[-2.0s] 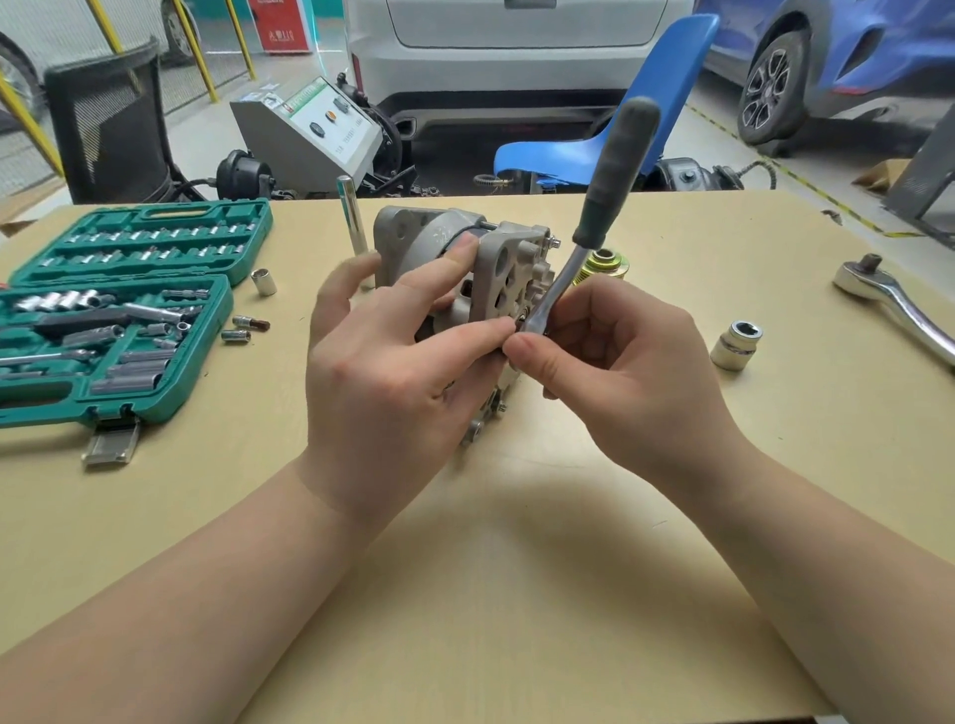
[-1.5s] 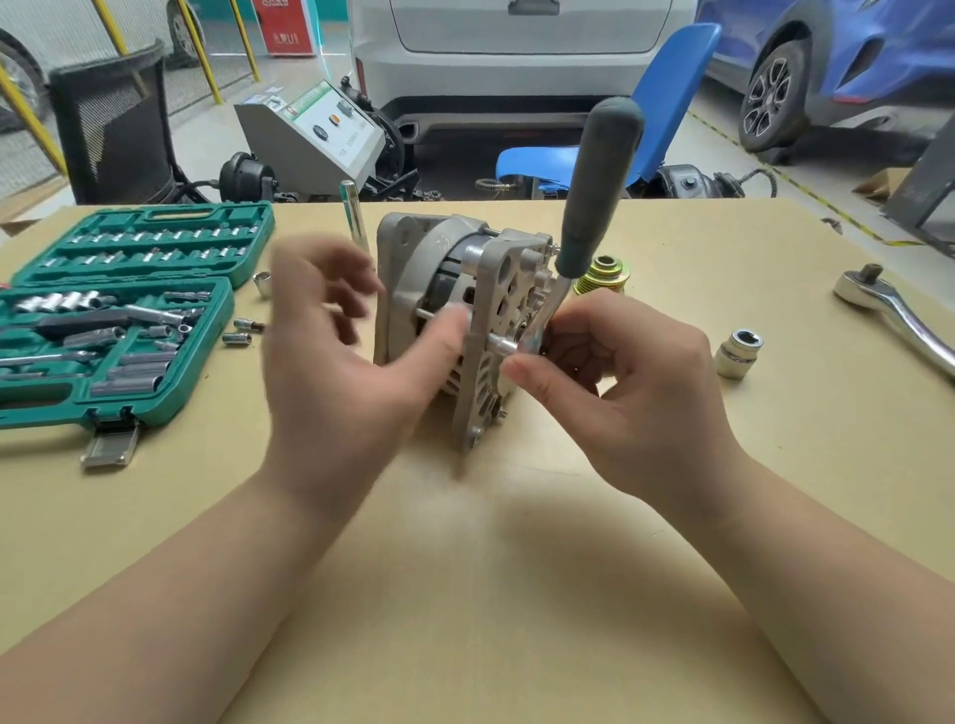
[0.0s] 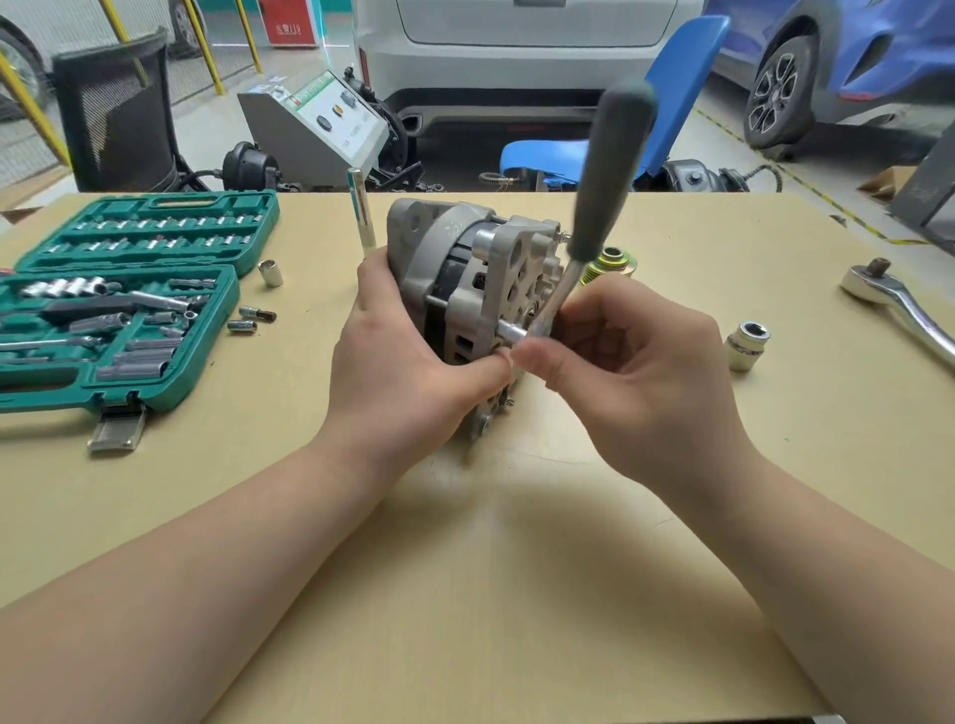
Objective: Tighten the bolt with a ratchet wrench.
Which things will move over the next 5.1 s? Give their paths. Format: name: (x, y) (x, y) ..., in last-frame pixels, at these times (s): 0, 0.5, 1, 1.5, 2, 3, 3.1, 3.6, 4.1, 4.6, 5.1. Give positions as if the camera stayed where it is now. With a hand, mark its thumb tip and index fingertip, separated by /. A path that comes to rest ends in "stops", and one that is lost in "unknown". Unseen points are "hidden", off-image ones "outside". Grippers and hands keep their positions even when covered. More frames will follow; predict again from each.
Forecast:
small ratchet wrench with green and grey handle: (588, 239) (601, 224) (500, 314) (591, 220) (531, 428) (590, 253) (591, 254) (598, 220) (559, 256) (599, 219) (567, 323)
left hand: (519, 348)/(422, 259) (522, 337)/(414, 230) (527, 330)/(429, 251) (524, 344)/(426, 241) (515, 340)/(425, 246) (525, 340)/(420, 236) (519, 341)/(393, 210) (500, 331)/(515, 316) (503, 334)/(513, 307) (498, 327)/(508, 316) (506, 364)/(422, 259)
right hand: (523, 346)/(549, 341) (532, 324)/(553, 333) (532, 339)/(545, 321) (522, 331)/(556, 336) (550, 351)/(547, 329) (548, 303)/(550, 336) (549, 301)/(551, 338) (529, 324)/(554, 324) (519, 345)/(537, 329) (520, 334)/(539, 329) (520, 350)/(543, 335)

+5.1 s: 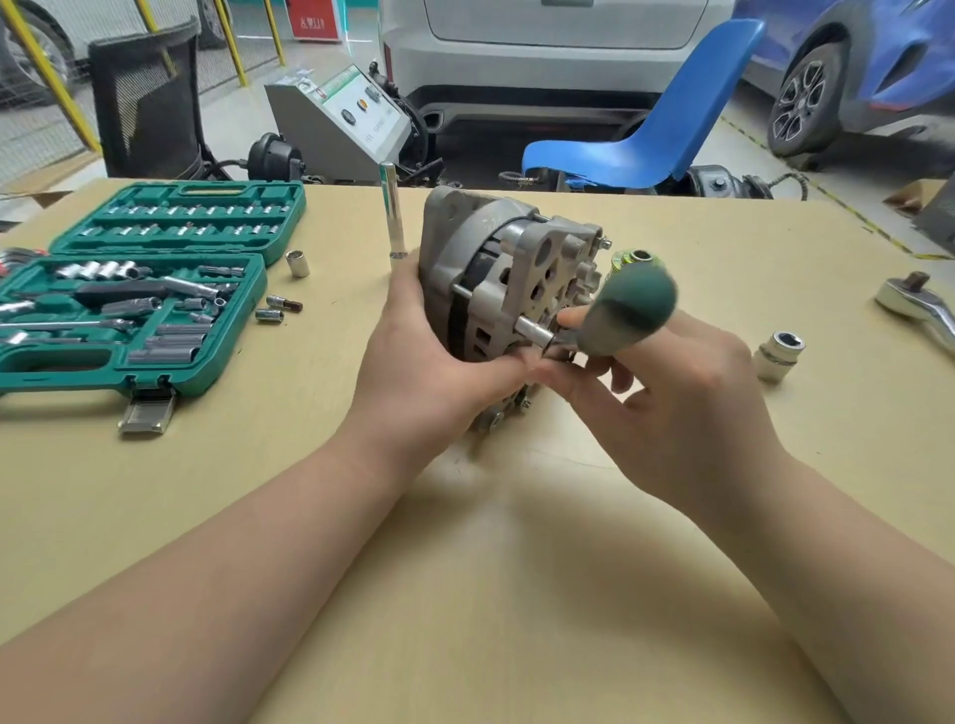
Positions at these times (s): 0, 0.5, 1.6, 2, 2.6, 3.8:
small ratchet wrench with green and grey handle: (604, 325) (634, 219) (664, 226) (658, 236) (597, 351) (897, 193)
left hand: (538, 364)/(457, 255) (539, 341)/(455, 276) (552, 345)/(464, 246) (552, 349)/(465, 248) (554, 349)/(466, 245) (529, 339)/(451, 244)
right hand: (556, 351)/(578, 336) (551, 326)/(572, 336) (581, 311)/(587, 322) (590, 312)/(589, 326) (554, 355)/(555, 333) (742, 255)/(761, 254)

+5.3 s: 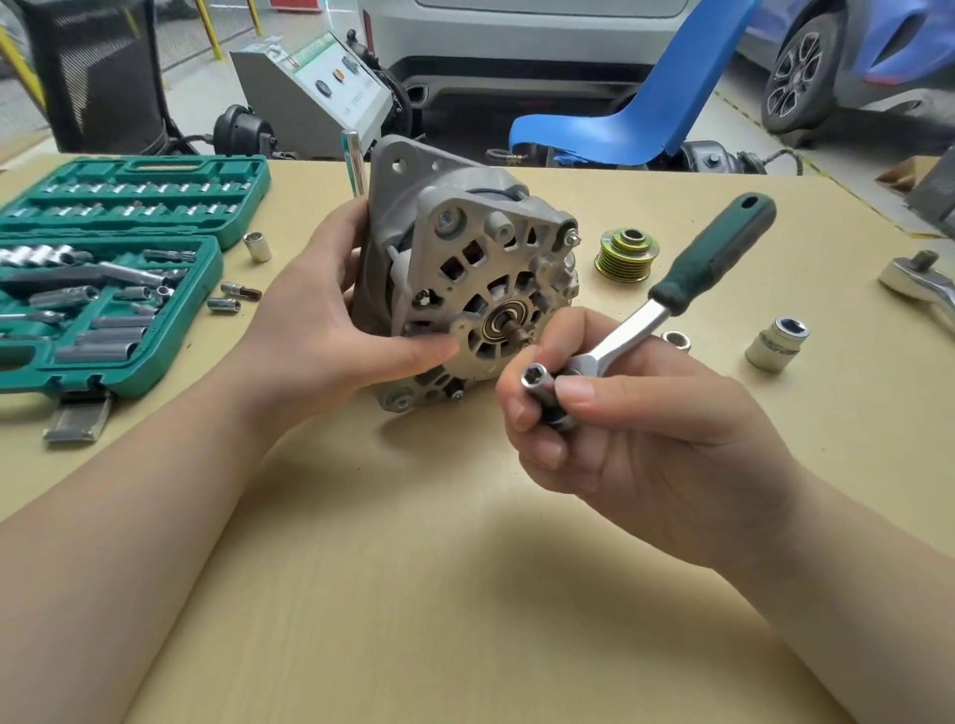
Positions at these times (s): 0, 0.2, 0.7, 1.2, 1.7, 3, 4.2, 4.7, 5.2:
small ratchet wrench with green and grey handle: (667, 299) (712, 289) (796, 236) (702, 254) (768, 315) (719, 286) (662, 283) (654, 363) (645, 458)
silver alternator: (463, 281) (462, 276) (498, 272) (498, 298) (491, 307) (486, 326) (479, 308) (454, 371) (447, 366)
left hand: (454, 341)/(410, 196) (454, 350)/(407, 208) (540, 333)/(457, 223) (472, 264)/(444, 169) (435, 250)/(445, 186) (432, 263)/(434, 165) (351, 174)/(413, 204) (344, 184)/(389, 191) (349, 223)/(407, 273)
right hand: (556, 420)/(550, 378) (562, 371)/(559, 352) (628, 254)/(629, 273) (540, 300)/(582, 290) (580, 299)/(570, 296) (630, 300)/(611, 281) (568, 270)/(546, 228) unknown

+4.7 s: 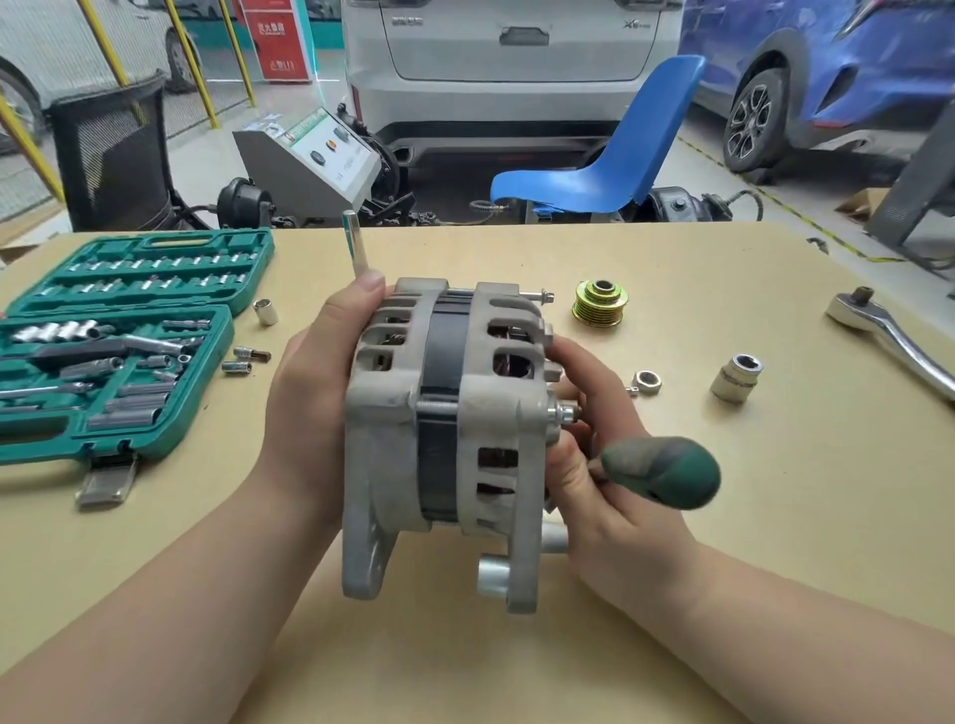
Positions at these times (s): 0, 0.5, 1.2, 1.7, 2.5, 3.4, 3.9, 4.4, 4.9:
small ratchet wrench with green and grey handle: (619, 407) (616, 489) (552, 362) (663, 363) (644, 327) (575, 296) (583, 326) (577, 265) (555, 277)
silver alternator: (451, 421) (445, 418) (434, 344) (447, 343) (441, 340) (437, 343) stops
left hand: (353, 273)/(388, 270) (358, 304)/(407, 341) (360, 255)/(379, 246) (520, 387)/(497, 326) (505, 380)/(489, 366) (524, 367)/(507, 351) (520, 369)/(497, 354) (528, 368)/(507, 352) (521, 370)/(499, 356)

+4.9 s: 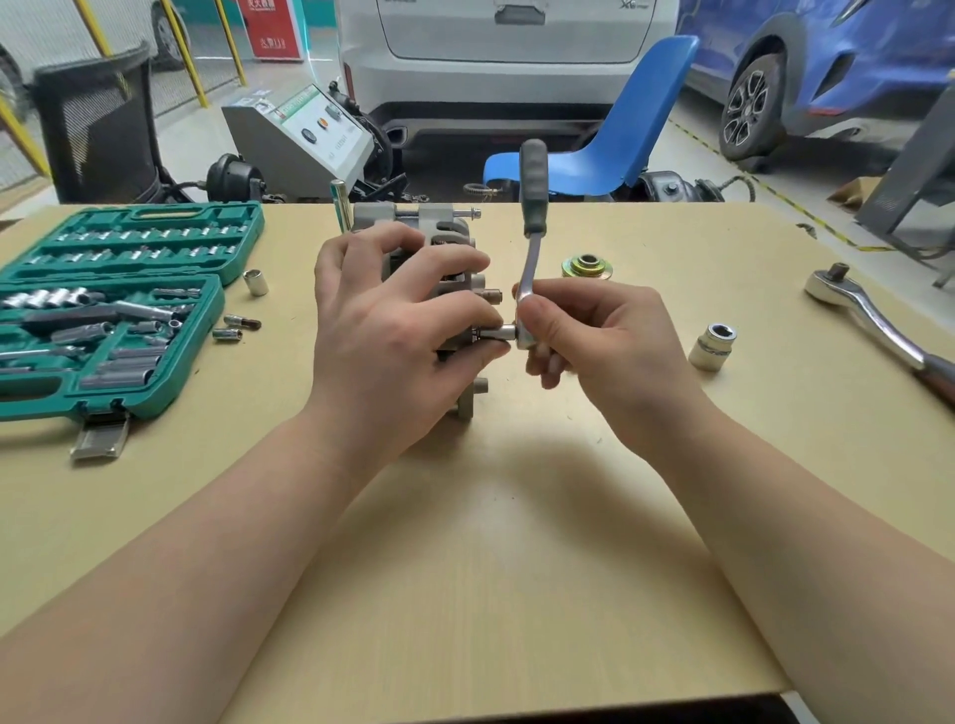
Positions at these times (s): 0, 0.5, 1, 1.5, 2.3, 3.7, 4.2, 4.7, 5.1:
small ratchet wrench with green and grey handle: (534, 239) (527, 239) (529, 236) (550, 244) (547, 231) (559, 372) (546, 351) (533, 221) (515, 250)
right hand: (526, 307)/(513, 303) (522, 306)/(511, 303) (518, 309)/(512, 298) (516, 330)/(513, 304) (515, 337)/(513, 319) (512, 359)/(515, 323) (511, 360)/(510, 319) (505, 335)/(508, 316) (509, 306)/(504, 326)

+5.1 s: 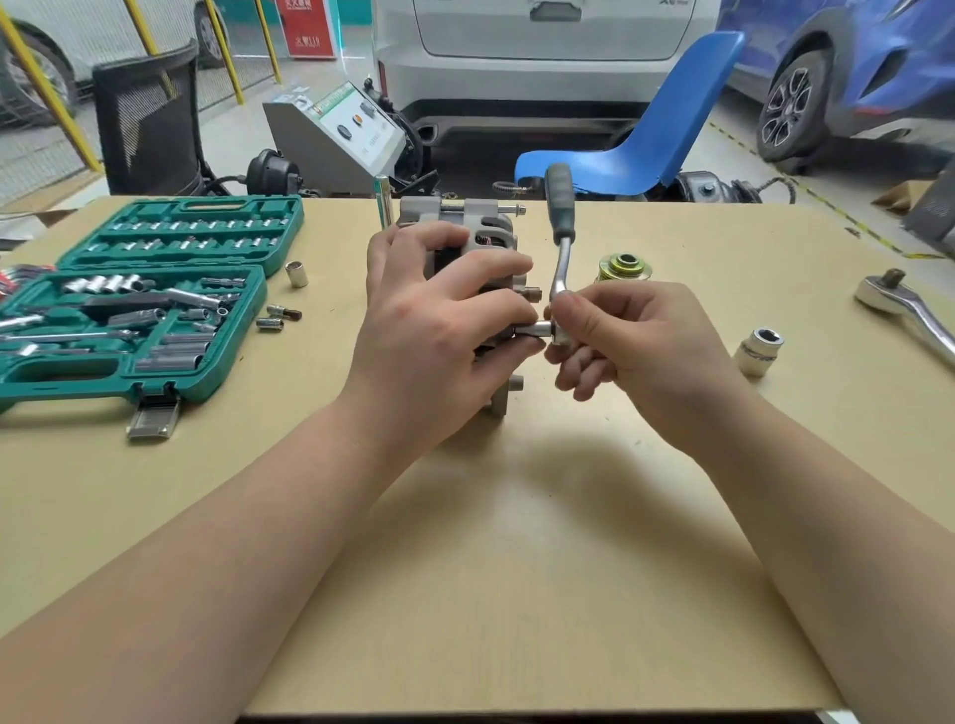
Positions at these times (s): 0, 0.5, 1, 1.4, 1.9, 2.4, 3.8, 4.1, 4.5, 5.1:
small ratchet wrench with green and grey handle: (564, 246) (590, 223) (598, 330) (588, 223) (570, 243) (580, 228) (579, 219) (578, 218) (582, 387) (583, 274)
right hand: (556, 303)/(548, 323) (553, 324)/(550, 315) (551, 359)/(558, 309) (552, 336)/(559, 324) (554, 308)/(554, 327) (549, 310)/(556, 324) (550, 328)/(548, 310) (551, 318)/(546, 307) (543, 365)/(545, 308) (551, 357)/(547, 307)

